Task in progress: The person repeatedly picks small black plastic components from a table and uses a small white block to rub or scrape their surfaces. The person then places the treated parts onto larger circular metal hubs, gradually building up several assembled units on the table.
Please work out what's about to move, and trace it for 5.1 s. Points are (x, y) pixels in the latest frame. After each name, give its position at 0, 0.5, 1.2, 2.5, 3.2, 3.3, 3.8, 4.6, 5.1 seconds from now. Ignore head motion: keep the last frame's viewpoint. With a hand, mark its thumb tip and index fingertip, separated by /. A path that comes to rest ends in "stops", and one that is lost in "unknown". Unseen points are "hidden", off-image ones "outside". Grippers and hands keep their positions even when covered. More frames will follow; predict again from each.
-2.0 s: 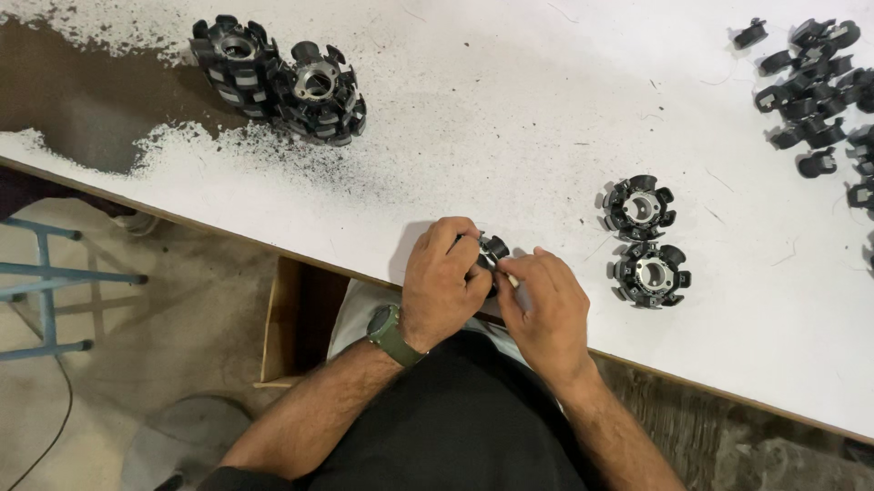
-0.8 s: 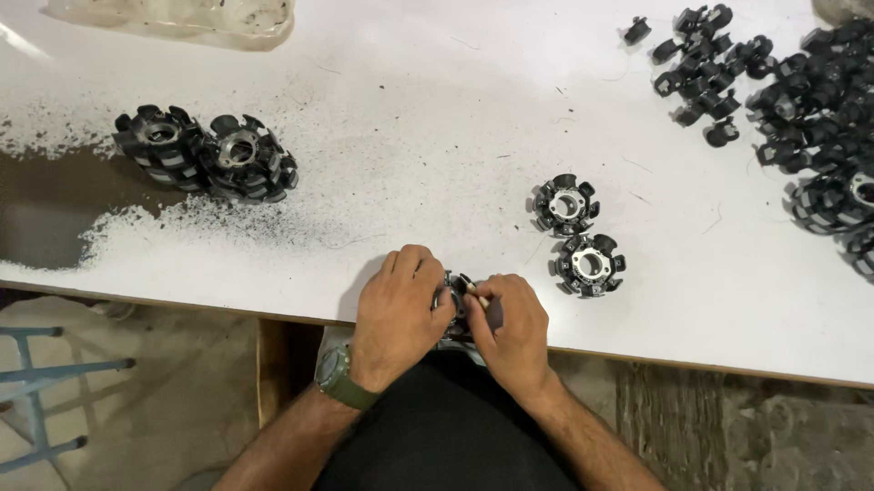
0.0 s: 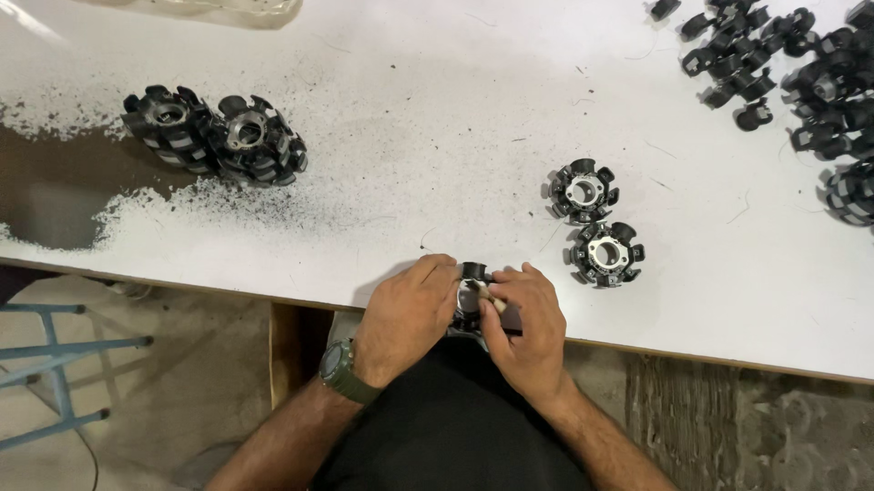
small blade with white taped handle: (490, 297) (492, 302) (514, 305) (682, 301) (730, 305) (734, 302) (650, 247) (641, 255) (632, 259)
black stator with metal hub: (468, 296) (467, 296) (471, 295) (590, 175) (843, 173) stops
black stator with metal hub: (606, 254) (606, 254) (606, 254) (587, 182) (808, 172) stops
black stator with metal hub: (583, 191) (583, 191) (583, 191) (585, 188) (778, 169) stops
black stator with metal hub: (247, 130) (247, 130) (247, 130) (247, 130) (247, 130) (247, 130) (247, 130) (418, 210) (415, 211)
black stator with metal hub: (262, 151) (262, 151) (262, 151) (262, 151) (262, 151) (262, 151) (262, 151) (425, 227) (419, 229)
black stator with metal hub: (273, 168) (273, 168) (273, 168) (273, 168) (273, 168) (273, 168) (273, 168) (431, 240) (422, 243)
stack of black stators: (172, 127) (172, 127) (172, 127) (172, 127) (172, 127) (172, 127) (172, 127) (172, 127) (260, 157)
left hand: (456, 286)/(453, 270) (449, 292)/(449, 277) (469, 297)/(445, 252) (607, 217)/(603, 146) (769, 209)/(794, 129) (650, 211)/(654, 154) (308, 195)/(244, 138) (430, 211)/(400, 132) (276, 113)/(262, 105)
right hand: (484, 299)/(493, 286) (481, 302)/(487, 289) (509, 303)/(520, 293) (675, 307)/(699, 305) (724, 312)/(748, 312) (732, 303)/(752, 304) (652, 231)/(663, 230) (611, 239)/(611, 227) (634, 265)/(632, 259)

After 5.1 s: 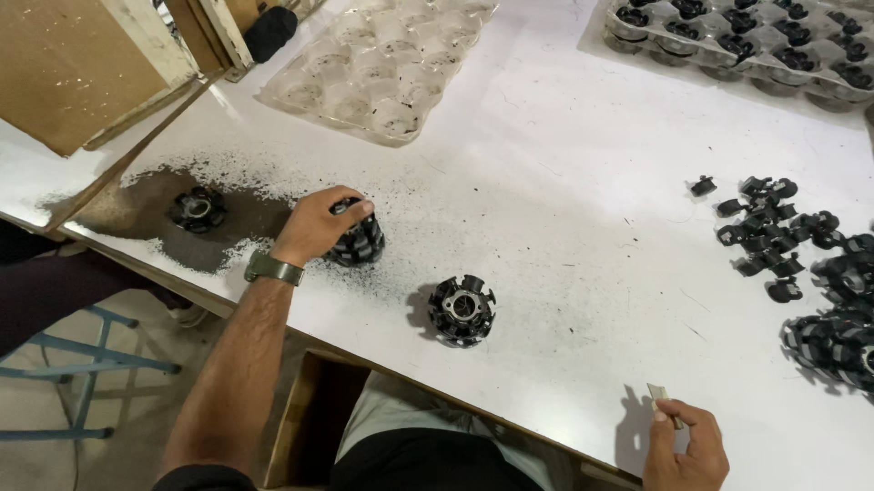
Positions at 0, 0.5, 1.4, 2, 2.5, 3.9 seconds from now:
small blade with white taped handle: (662, 401) (662, 404) (581, 400) (535, 406) (534, 403) (540, 401)
black stator with metal hub: (463, 304) (457, 301) (507, 371) (503, 385) stops
black stator with metal hub: (463, 321) (459, 314) (404, 289) stops
black stator with metal hub: (463, 334) (461, 325) (409, 309) stops
left hand: (377, 203)/(365, 194) (480, 337)/(477, 278) (516, 394)/(528, 371) (508, 390)/(506, 376) (507, 392)/(508, 380) (504, 385)/(497, 363)
right hand: (664, 408)/(662, 401) (665, 415)/(664, 407) (575, 410)/(590, 394) (525, 406)/(537, 389) (524, 402)/(532, 385) (532, 399)/(543, 389)

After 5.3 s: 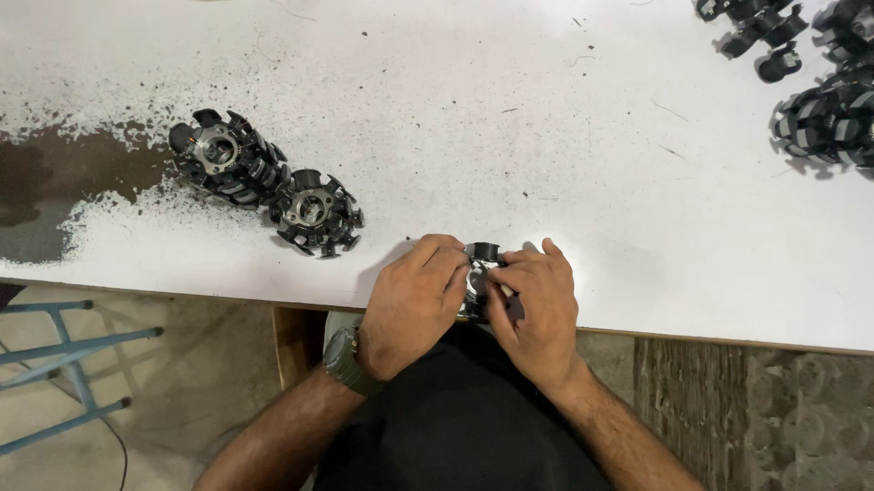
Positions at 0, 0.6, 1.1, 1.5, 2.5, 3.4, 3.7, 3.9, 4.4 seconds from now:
small blade with white taped handle: (503, 288) (498, 293) (547, 268) (544, 270) (620, 262) (512, 288) stops
black stator with metal hub: (477, 280) (476, 280) (527, 261) (525, 263) (622, 192) stops
black stator with metal hub: (313, 209) (313, 209) (313, 209) (313, 209) (426, 249) (475, 269) stops
left hand: (463, 270)/(462, 261) (458, 281)/(457, 268) (405, 310)/(398, 306) (511, 277)/(500, 244) (451, 278)/(433, 178) (480, 276)/(475, 262) (481, 282)/(477, 269) (481, 273)/(476, 264) (481, 274)/(473, 272)
right hand: (491, 287)/(494, 275) (486, 287)/(487, 274) (534, 264)/(538, 256) (533, 265)/(541, 256) (607, 262)/(626, 252) (501, 286)/(507, 272) stops

